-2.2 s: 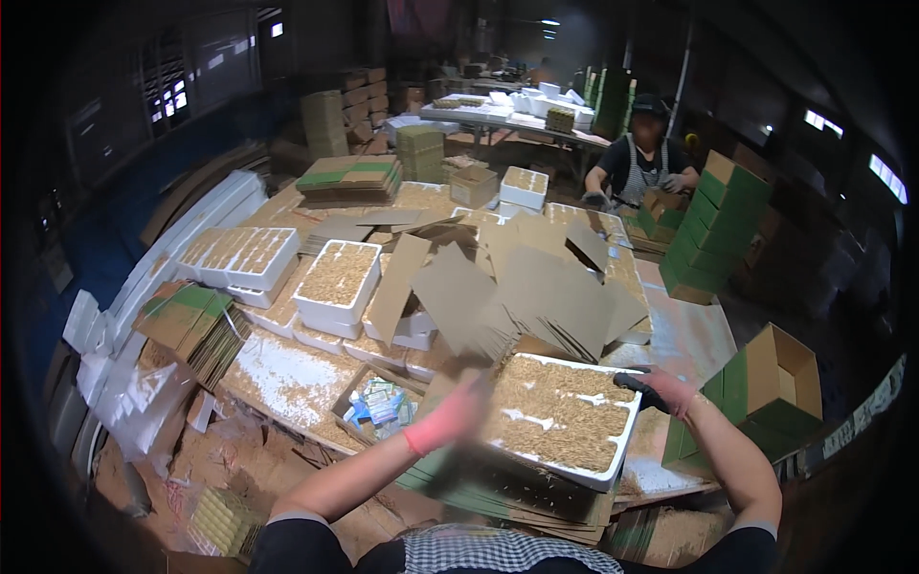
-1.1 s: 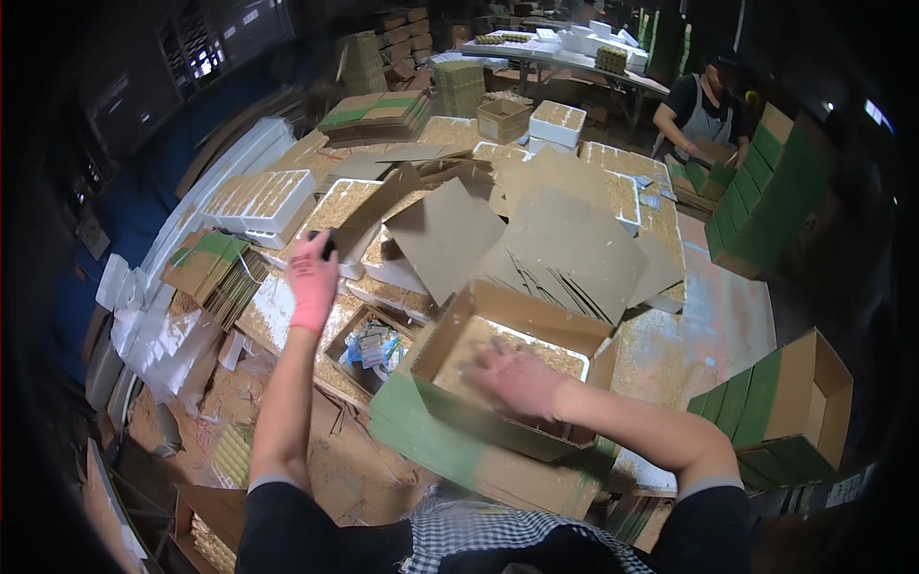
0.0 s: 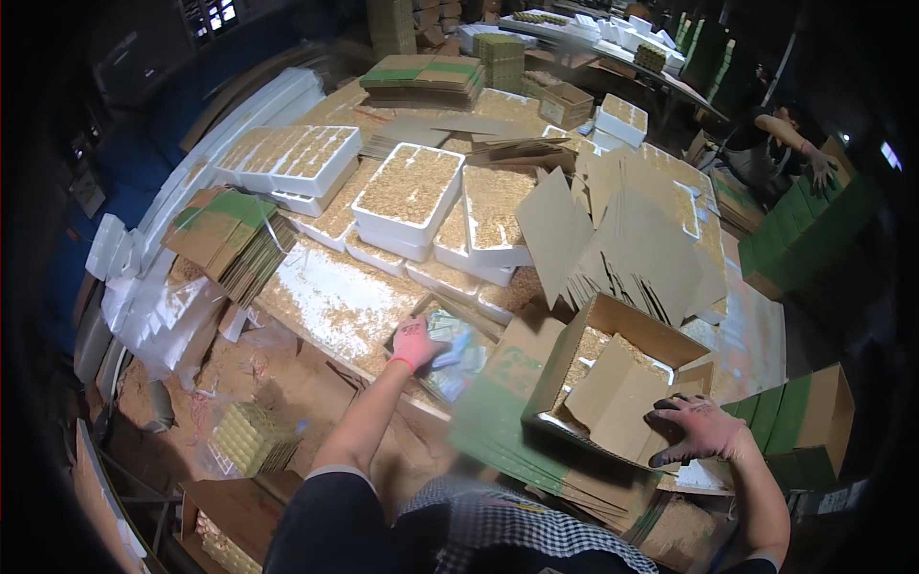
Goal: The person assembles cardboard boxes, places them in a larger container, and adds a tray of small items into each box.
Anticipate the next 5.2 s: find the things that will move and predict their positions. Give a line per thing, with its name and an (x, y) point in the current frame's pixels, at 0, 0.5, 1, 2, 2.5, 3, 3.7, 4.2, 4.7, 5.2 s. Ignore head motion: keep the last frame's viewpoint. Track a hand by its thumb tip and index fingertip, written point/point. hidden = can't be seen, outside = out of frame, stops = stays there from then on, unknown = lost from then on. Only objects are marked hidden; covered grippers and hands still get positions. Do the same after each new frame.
green and brown cardboard box: (617, 387) (617, 387) (617, 387) (859, 404) (851, 410) stops
cardboard liner sheet: (646, 251) (638, 328) (623, 375) hidden hidden hidden hidden hidden hidden hidden
printed cards and packets: hidden (407, 319) (636, 391) hidden hidden hidden hidden hidden hidden hidden
green and brown cardboard box: hidden hidden hidden (764, 477) (764, 477) (627, 414) (713, 474) (640, 460) (616, 432) (597, 411)
left hand: (440, 339)/(426, 324) (385, 313)/(381, 301) (580, 400)/(598, 371) (828, 381)/(821, 395) (763, 361)/(764, 349) (488, 371)/(473, 343) (653, 473)/(676, 464) (612, 411)/(642, 376) (594, 463)/(612, 388) (451, 387)/(452, 360)
right hand: (659, 469)/(657, 415) (736, 397)/(730, 378) (683, 426)/(680, 407) (826, 471)/(820, 475) (809, 491)/(830, 472) (663, 452)/(687, 433) (713, 373)/(721, 332) (678, 420)/(673, 391) (677, 383)/(699, 362) (565, 482)/(543, 447)

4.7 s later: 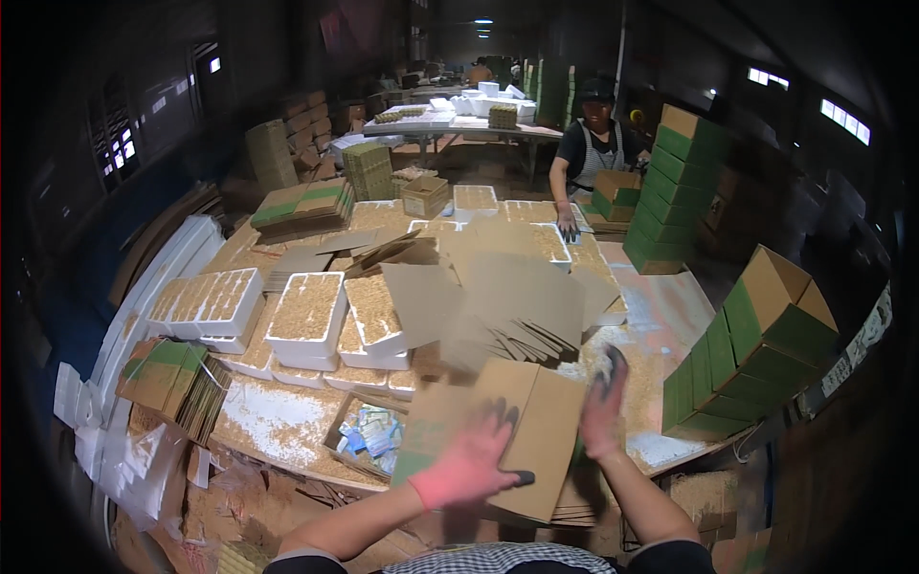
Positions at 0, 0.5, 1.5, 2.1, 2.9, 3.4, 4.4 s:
green and brown cardboard box: (510, 438) (482, 426) (486, 431) (484, 437) (523, 414) stops
white foam tray with husks: (376, 313) (376, 313) (401, 306) (467, 328) (524, 420) (521, 424) hidden
cardboard liner sheet: hidden hidden hidden hidden (501, 327) (483, 327) (505, 428)
left hand: (523, 475)/(509, 410) (386, 456)/(384, 437) (415, 448)/(396, 419) (425, 426)/(423, 404) (446, 381)/(449, 381) (461, 332)/(440, 322) (382, 432)/(359, 426)
right hand: (575, 385)/(591, 360) (500, 497)/(465, 474) (443, 328)/(451, 341) (549, 320)/(537, 320) (541, 455)/(543, 432) (612, 458)/(616, 431) (552, 455)/(541, 431)

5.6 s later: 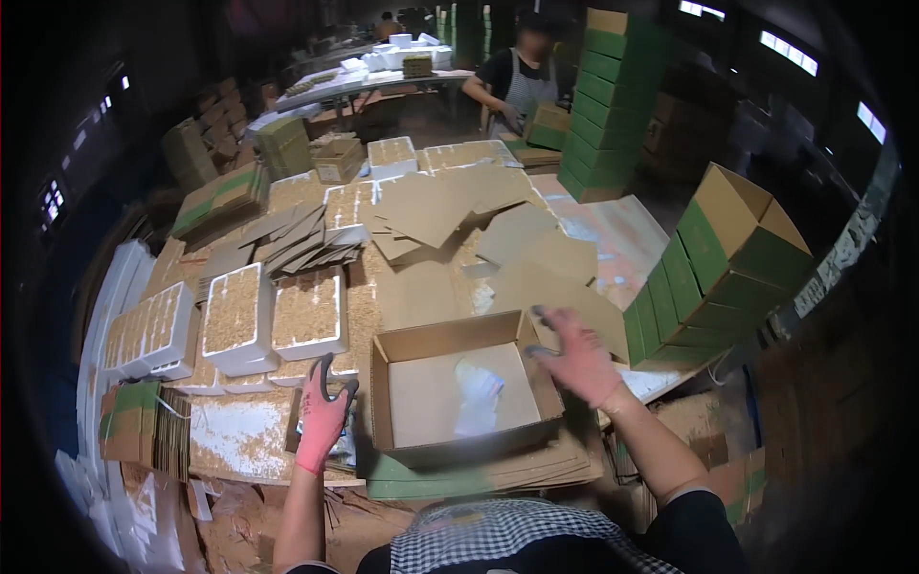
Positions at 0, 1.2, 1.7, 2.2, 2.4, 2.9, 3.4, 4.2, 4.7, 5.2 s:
green and brown cardboard box: (462, 387) (772, 209) (789, 214) (780, 212) stops
green and brown cardboard box: (474, 476) (474, 476) (474, 476) (474, 410) (464, 396) (477, 442) (482, 397) (402, 417) (410, 421) (395, 393)
left hand: (348, 385)/(337, 361) (734, 188)/(738, 199) (766, 232)/(742, 232) (365, 406)/(353, 404) (347, 407)/(320, 389) (495, 420)/(505, 384) (466, 405)/(459, 363) (391, 400)/(369, 358) (349, 417)/(328, 384) (381, 417)/(360, 382)
right hand: (535, 352)/(538, 325) (772, 297)/(777, 286) (792, 296)/(803, 291) (541, 411)/(570, 385) (575, 390)/(579, 367) (523, 341)/(506, 298) (522, 326)/(519, 316) (517, 374)/(522, 348) (481, 450)/(437, 448) (344, 335)/(359, 329)

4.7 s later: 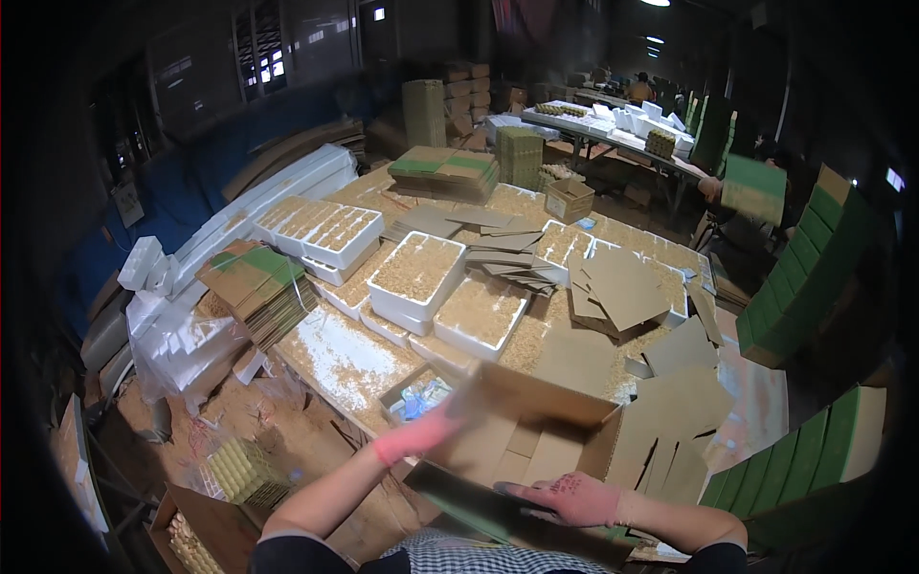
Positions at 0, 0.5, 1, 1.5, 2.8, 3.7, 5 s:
green and brown cardboard box: (520, 456) (520, 430) (552, 453) (615, 498) (562, 453) (562, 453) (823, 376)
white foam tray with husks: (482, 313) (483, 317) (528, 310) (576, 454) (549, 461) hidden hidden
cardboard liner sheet: hidden hidden hidden hidden (671, 450) (528, 439) hidden
left hand: (461, 419)/(461, 383) (482, 435)/(484, 397) (477, 417)/(484, 389) (492, 391)/(497, 376) (418, 404)/(418, 398) (398, 395)/(391, 392) (786, 398)/(794, 405)
right hand: (543, 510)/(513, 487) (487, 348)/(500, 351) (572, 328)/(559, 330) (612, 424)/(608, 432) (679, 463)/(674, 449) (551, 492)/(533, 457) unknown

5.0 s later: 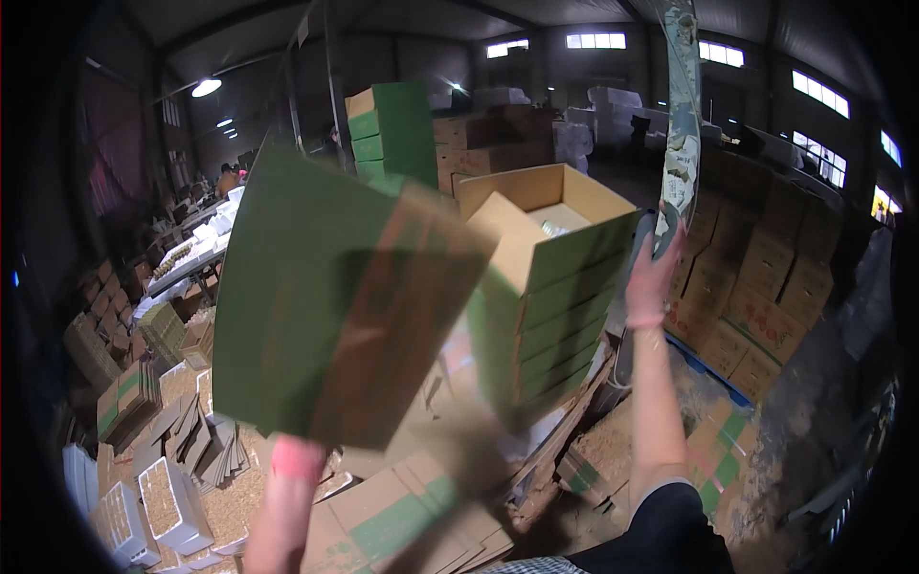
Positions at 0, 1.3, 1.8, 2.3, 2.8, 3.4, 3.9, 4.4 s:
green and brown cardboard box: (345, 301) (532, 182) stops
green and brown cardboard box: (395, 524) (336, 527) (375, 514) (341, 532) (340, 554) (330, 545) outside (328, 573)
white foam tray with husks: hidden hidden hidden hidden hidden (247, 485) (311, 477) (314, 484)
left hand: (330, 353)/(366, 338) (264, 569)/(235, 562) (314, 546)/(296, 518) (309, 555)/(287, 526) (320, 533)/(287, 499) outside outside outside
right hand: (631, 238)/(641, 211) (416, 495)/(416, 472) (340, 489)/(328, 455) (341, 484)/(319, 474) (339, 458)/(338, 431) outside/(293, 568) (324, 448)/(339, 441) (326, 472)/(339, 444)

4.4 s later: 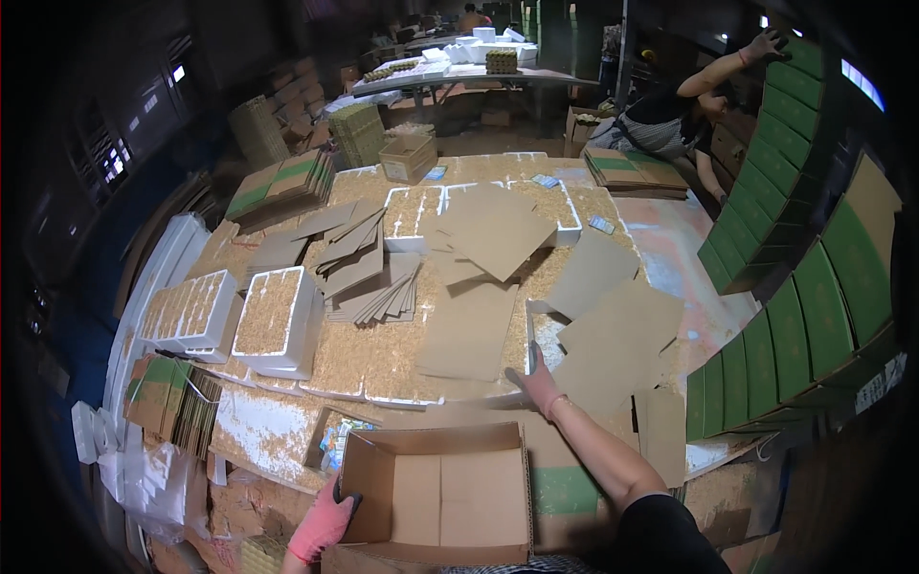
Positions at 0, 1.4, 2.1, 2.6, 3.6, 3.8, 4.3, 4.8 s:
green and brown cardboard box: (435, 491) (509, 463) (518, 470) (518, 470) (577, 407) (756, 219) hidden hidden
white foam tray with husks: (481, 376) (517, 468) (517, 468) hidden hidden hidden hidden hidden
cardboard liner sheet: (661, 430) (665, 437) (584, 346) (506, 489) hidden hidden hidden hidden
green and brown cardboard box: (563, 488) (563, 488) (563, 488) (563, 488) (563, 488) (563, 488) (563, 488) (504, 467)
left hand: (354, 500)/(347, 470) (419, 450)/(425, 440) (355, 447)/(336, 442) (327, 420)/(323, 402) (491, 398)/(504, 381) (707, 269)/(712, 250) unknown
right hand: (505, 372)/(534, 346) (634, 452)/(667, 432) (625, 348)/(618, 329) (528, 529)/(519, 510) (641, 423)/(673, 352) unknown

